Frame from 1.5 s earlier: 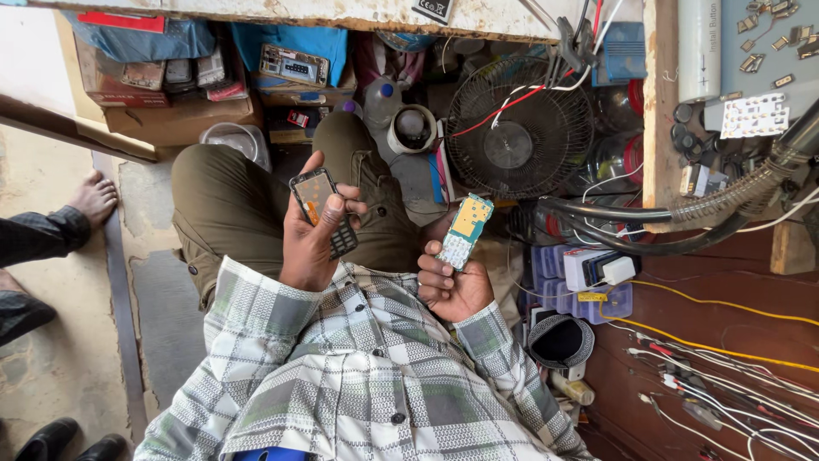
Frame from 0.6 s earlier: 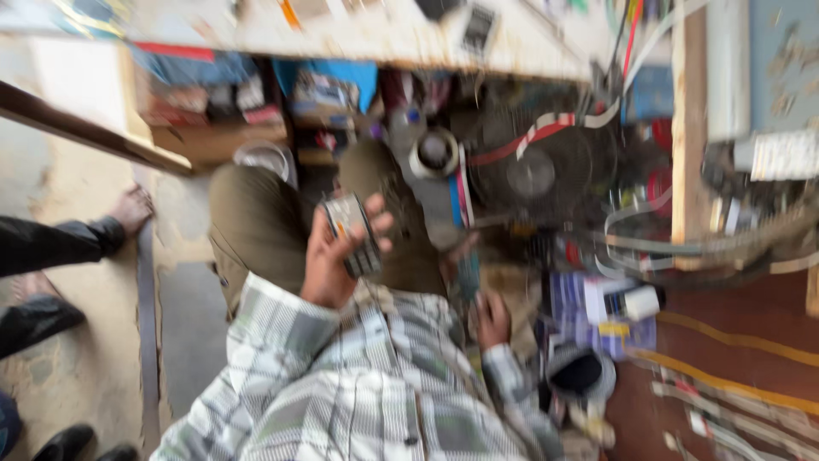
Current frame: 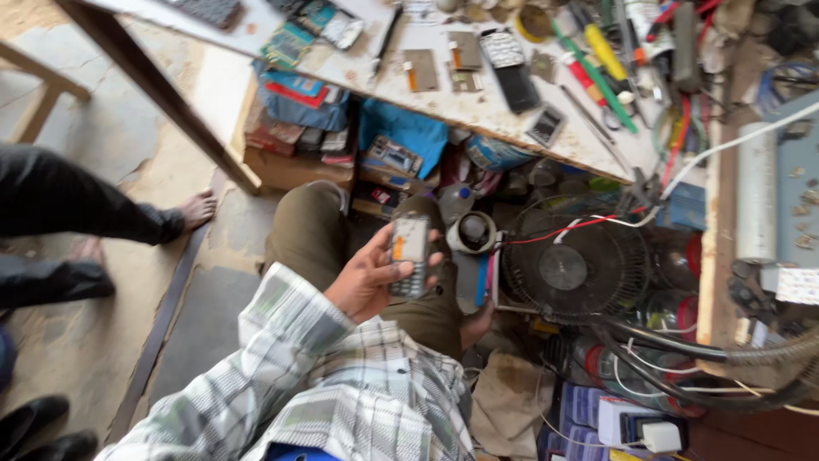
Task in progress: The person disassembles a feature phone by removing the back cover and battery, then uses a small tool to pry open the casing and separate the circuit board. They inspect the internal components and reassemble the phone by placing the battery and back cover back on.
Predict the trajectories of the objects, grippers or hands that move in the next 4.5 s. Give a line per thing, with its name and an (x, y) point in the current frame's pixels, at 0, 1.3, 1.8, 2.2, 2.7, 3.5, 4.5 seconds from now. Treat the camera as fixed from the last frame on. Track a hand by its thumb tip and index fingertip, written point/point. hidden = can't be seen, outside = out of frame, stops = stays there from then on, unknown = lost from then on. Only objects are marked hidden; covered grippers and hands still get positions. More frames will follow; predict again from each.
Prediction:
phone front casing with keypad: (408, 256) (383, 212) (406, 214) (406, 211) (409, 213) (410, 220) (418, 240)
small LCD screen with orange ribbon: (409, 239) (377, 195) (398, 198) (397, 195) (398, 198) (402, 204) (423, 228)
left hand: (410, 267)/(415, 219) (380, 217)/(365, 167) (362, 184)/(379, 175) (364, 180)/(378, 183) (365, 178)/(379, 183) (364, 175)/(409, 170) (405, 253)/(412, 206)
right hand: (489, 387)/(505, 392) (381, 260)/(406, 220) (445, 225)/(414, 221) (448, 217)/(411, 218) (437, 232)/(426, 216) (415, 266)/(433, 235) (451, 233)/(452, 212)

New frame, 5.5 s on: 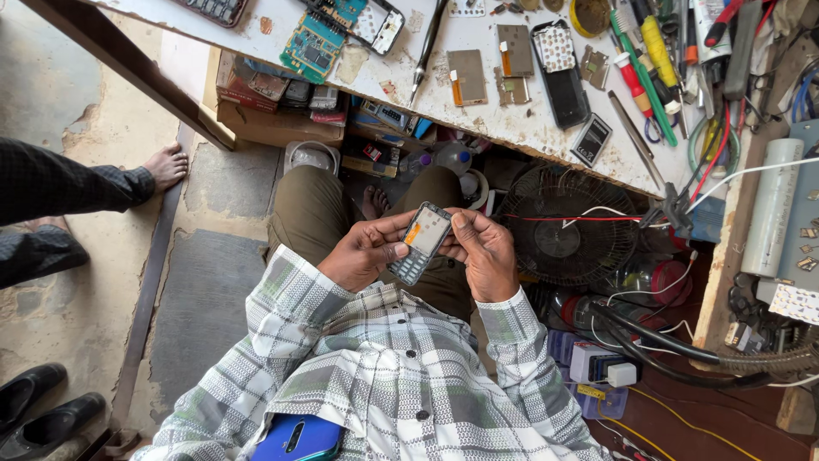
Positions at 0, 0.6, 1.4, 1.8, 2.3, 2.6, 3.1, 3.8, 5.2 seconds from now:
phone front casing with keypad: (420, 243) (421, 249) (407, 300) (401, 302) (400, 299) (395, 299) (394, 303) (393, 305) (381, 309)
small LCD screen with orange ribbon: (427, 229) (430, 236) (409, 289) (402, 289) (402, 287) (398, 289) (396, 292) (395, 294) (382, 298)
left hand: (411, 249)/(427, 212) (412, 257)/(428, 215) (392, 319)/(410, 261) (376, 307)/(393, 273) (381, 307)/(401, 270) (378, 305)/(402, 268) (370, 305)/(402, 263) (371, 306)/(393, 275) (355, 314)/(388, 275)
right hand: (459, 214)/(441, 213) (462, 220)/(444, 217) (432, 262)/(416, 263) (420, 260)/(405, 264) (417, 259)/(402, 262) (414, 264)/(399, 266) (412, 265)/(397, 267) (409, 269)/(396, 269) (398, 271)/(383, 274)

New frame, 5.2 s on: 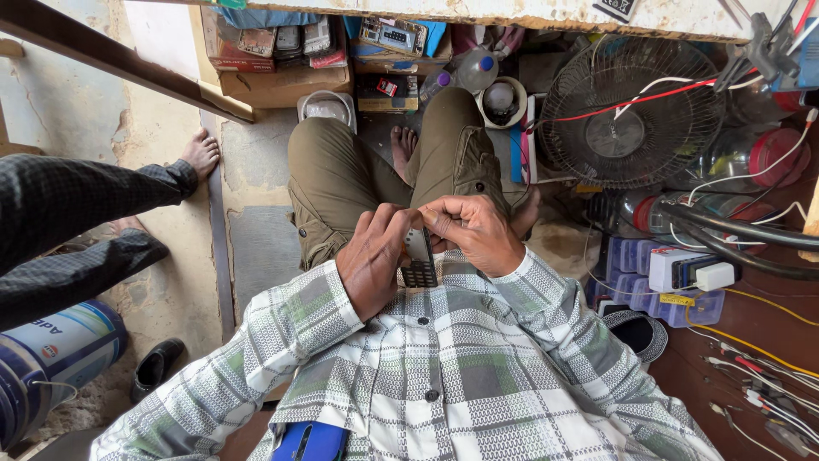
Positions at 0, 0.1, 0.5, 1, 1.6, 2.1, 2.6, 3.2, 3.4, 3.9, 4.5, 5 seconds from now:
phone front casing with keypad: (418, 255) (418, 254) (419, 248) (424, 235) (413, 181) (395, 168) (391, 165) (414, 132) (407, 136) (407, 157) (423, 160) (434, 155)
small LCD screen with orange ribbon: (417, 243) (417, 242) (423, 243) (435, 232) (543, 84) outside outside (470, 49) (494, 33) outside hidden hidden
left hand: (394, 263)/(418, 219) (396, 263)/(415, 220) (394, 261)/(412, 217) (423, 262)/(404, 184) (413, 199)/(407, 147) (392, 181)/(381, 128) (398, 179)/(385, 126) (437, 138)/(423, 86) (429, 137)/(412, 91) (415, 163)/(404, 111) (433, 175)/(412, 108) (442, 184)/(417, 92)
right hand: (428, 213)/(416, 219) (426, 214)/(415, 218) (425, 210)/(417, 202) (455, 230)/(452, 212) (570, 79)/(582, 49) outside outside (484, 27)/outside (519, 2)/outside outside outside outside

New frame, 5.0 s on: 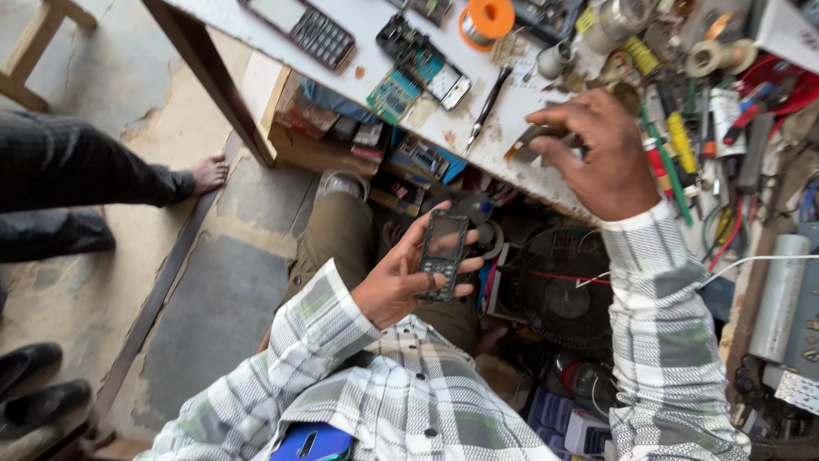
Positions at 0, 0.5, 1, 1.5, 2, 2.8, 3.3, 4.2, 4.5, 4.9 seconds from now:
small LCD screen with orange ribbon: (530, 142) (457, 244) (451, 246) (450, 245) (449, 241) (456, 248) (457, 248) (451, 247) (450, 246) (444, 246)
left hand: (442, 281)/(445, 204) (446, 287)/(454, 210) (446, 290)/(456, 214) (450, 287)/(455, 207) (446, 263)/(450, 208) (455, 262)/(458, 214) (456, 264)/(458, 216) (451, 264)/(452, 214) (446, 260)/(451, 215) (438, 255)/(445, 212)
right hand: (532, 152)/(537, 120) (469, 242)/(464, 222) (461, 244)/(455, 220) (456, 248)/(453, 217) (451, 255)/(450, 222) (462, 256)/(468, 230) (462, 260)/(468, 235) (459, 246)/(465, 225) (449, 245)/(474, 205) (476, 229)/(478, 209)

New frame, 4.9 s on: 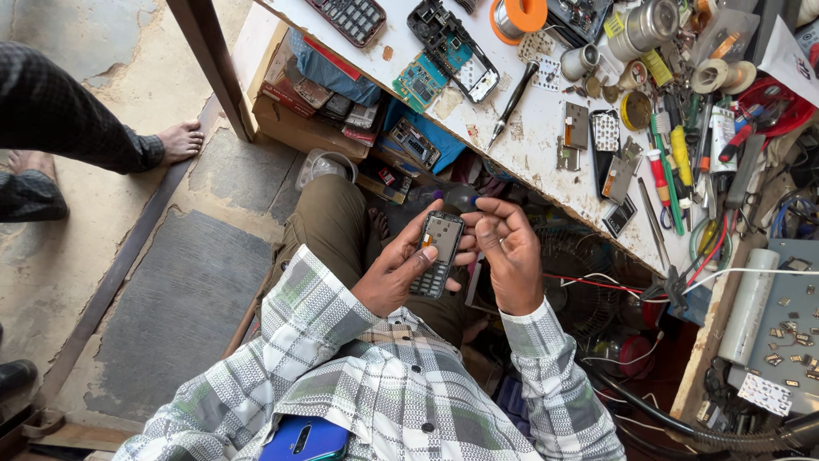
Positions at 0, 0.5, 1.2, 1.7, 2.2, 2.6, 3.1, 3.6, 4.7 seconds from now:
small LCD screen with orange ribbon: (440, 238) (440, 242) (443, 252) (424, 231) (434, 230) (434, 235) (437, 230) stops
left hand: (433, 247)/(440, 203) (439, 256)/(442, 208) (440, 267)/(442, 209) (388, 219)/(414, 188) (408, 224)/(418, 200) (406, 221)/(419, 208) (421, 240)/(427, 200) (415, 224)/(421, 199) (432, 248)/(432, 188)
right hand: (473, 223)/(474, 203) (459, 230)/(469, 210) (449, 241)/(448, 232) (436, 264)/(459, 227) (472, 260)/(438, 250) (466, 266)/(430, 258) (462, 264)/(430, 254) (466, 262)/(430, 251) (439, 274)/(439, 265)

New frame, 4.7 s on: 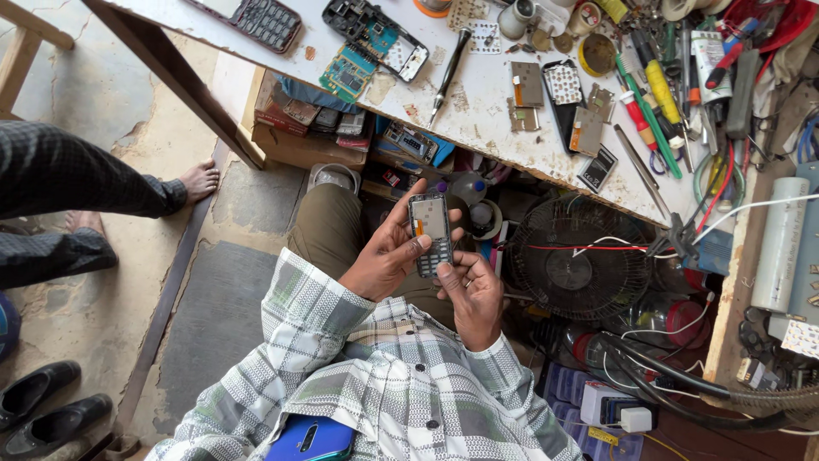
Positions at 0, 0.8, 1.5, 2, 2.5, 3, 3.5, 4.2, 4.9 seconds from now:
phone front casing with keypad: (431, 234) (423, 232) (453, 204) (477, 106) (475, 105) (475, 105) (475, 105) (475, 105) hidden
small LCD screen with orange ribbon: (429, 218) (423, 219) (452, 182) (479, 84) (479, 84) (479, 84) (479, 84) (479, 84) hidden
left hand: (428, 240)/(422, 181) (428, 212)/(430, 194) (429, 179)/(443, 156) (374, 226)/(396, 219) (361, 236)/(373, 229) (432, 269)/(446, 225) (358, 219)/(326, 177) (350, 261)/(341, 222) (378, 106)/(309, 30)
right hand: (444, 265)/(446, 257) (427, 262)/(434, 250) (454, 244)/(460, 237) (479, 148)/(483, 135) (431, 219)/(428, 205) (426, 239)/(400, 205) (413, 232)/(459, 191) (422, 280)/(450, 237) (402, 89)/(431, 1)

